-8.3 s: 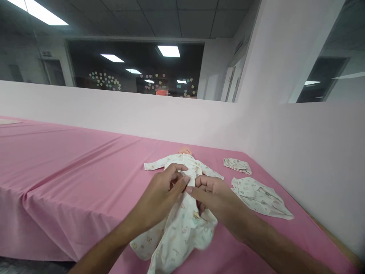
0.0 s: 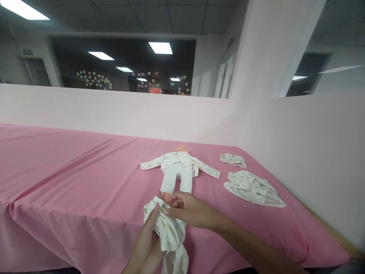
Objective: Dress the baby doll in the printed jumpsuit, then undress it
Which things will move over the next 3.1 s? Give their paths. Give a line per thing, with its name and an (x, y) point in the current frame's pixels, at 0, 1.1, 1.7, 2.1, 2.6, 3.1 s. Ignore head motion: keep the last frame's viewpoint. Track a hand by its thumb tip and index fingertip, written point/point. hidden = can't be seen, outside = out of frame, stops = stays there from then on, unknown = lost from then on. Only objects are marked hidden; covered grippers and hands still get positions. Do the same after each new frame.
white printed baby pants: (170, 232) (181, 217) (181, 217) (188, 201) (179, 187) (183, 196)
left hand: (164, 203)/(170, 197) (177, 212)/(172, 203) (172, 201)/(167, 189) (161, 184)/(159, 181) (159, 198)/(152, 189) (175, 182)/(172, 176)
right hand: (166, 213)/(164, 209) (176, 182)/(172, 179) (184, 222)/(191, 220) (202, 198)/(206, 201) (206, 195)/(202, 193) (194, 194)/(193, 191)

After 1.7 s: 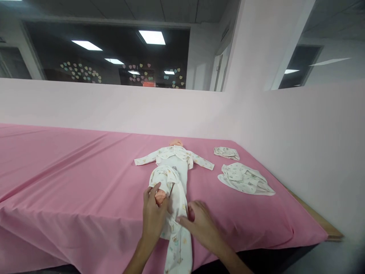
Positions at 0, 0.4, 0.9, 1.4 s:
white printed baby pants: (176, 209) (182, 194) (174, 180) (178, 189)
left hand: (166, 194)/(161, 183) (155, 178)/(153, 175) (154, 193)/(146, 184) (169, 176)/(167, 170)
right hand: (179, 214)/(185, 211) (196, 190)/(200, 193) (200, 187)/(196, 185) (188, 186)/(187, 183)

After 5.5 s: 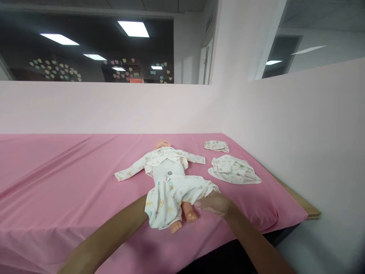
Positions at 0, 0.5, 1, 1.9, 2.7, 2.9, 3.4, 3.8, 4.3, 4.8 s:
white printed baby pants: (176, 194) (178, 199) (180, 202) (172, 217) (191, 210) (191, 203) (190, 208) (188, 203) stops
right hand: (196, 202)/(200, 213) (186, 185)/(187, 191) (191, 181)/(185, 180) (178, 190)/(181, 198) (204, 189)/(206, 189) (202, 185)/(200, 183) (197, 185)/(194, 184) (197, 188)/(190, 190) (192, 188)/(189, 192) (189, 196)/(191, 200)

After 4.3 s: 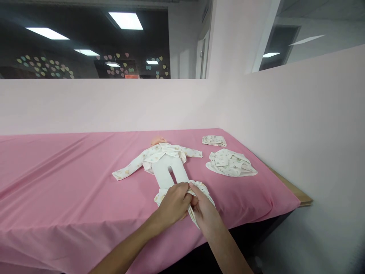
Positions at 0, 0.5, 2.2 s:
white printed baby pants: (187, 198) (186, 195) (173, 189)
left hand: (185, 193)/(188, 199) (186, 192)/(191, 194) (156, 176)/(154, 178)
right hand: (189, 182)/(187, 186) (187, 190)/(189, 194) unknown

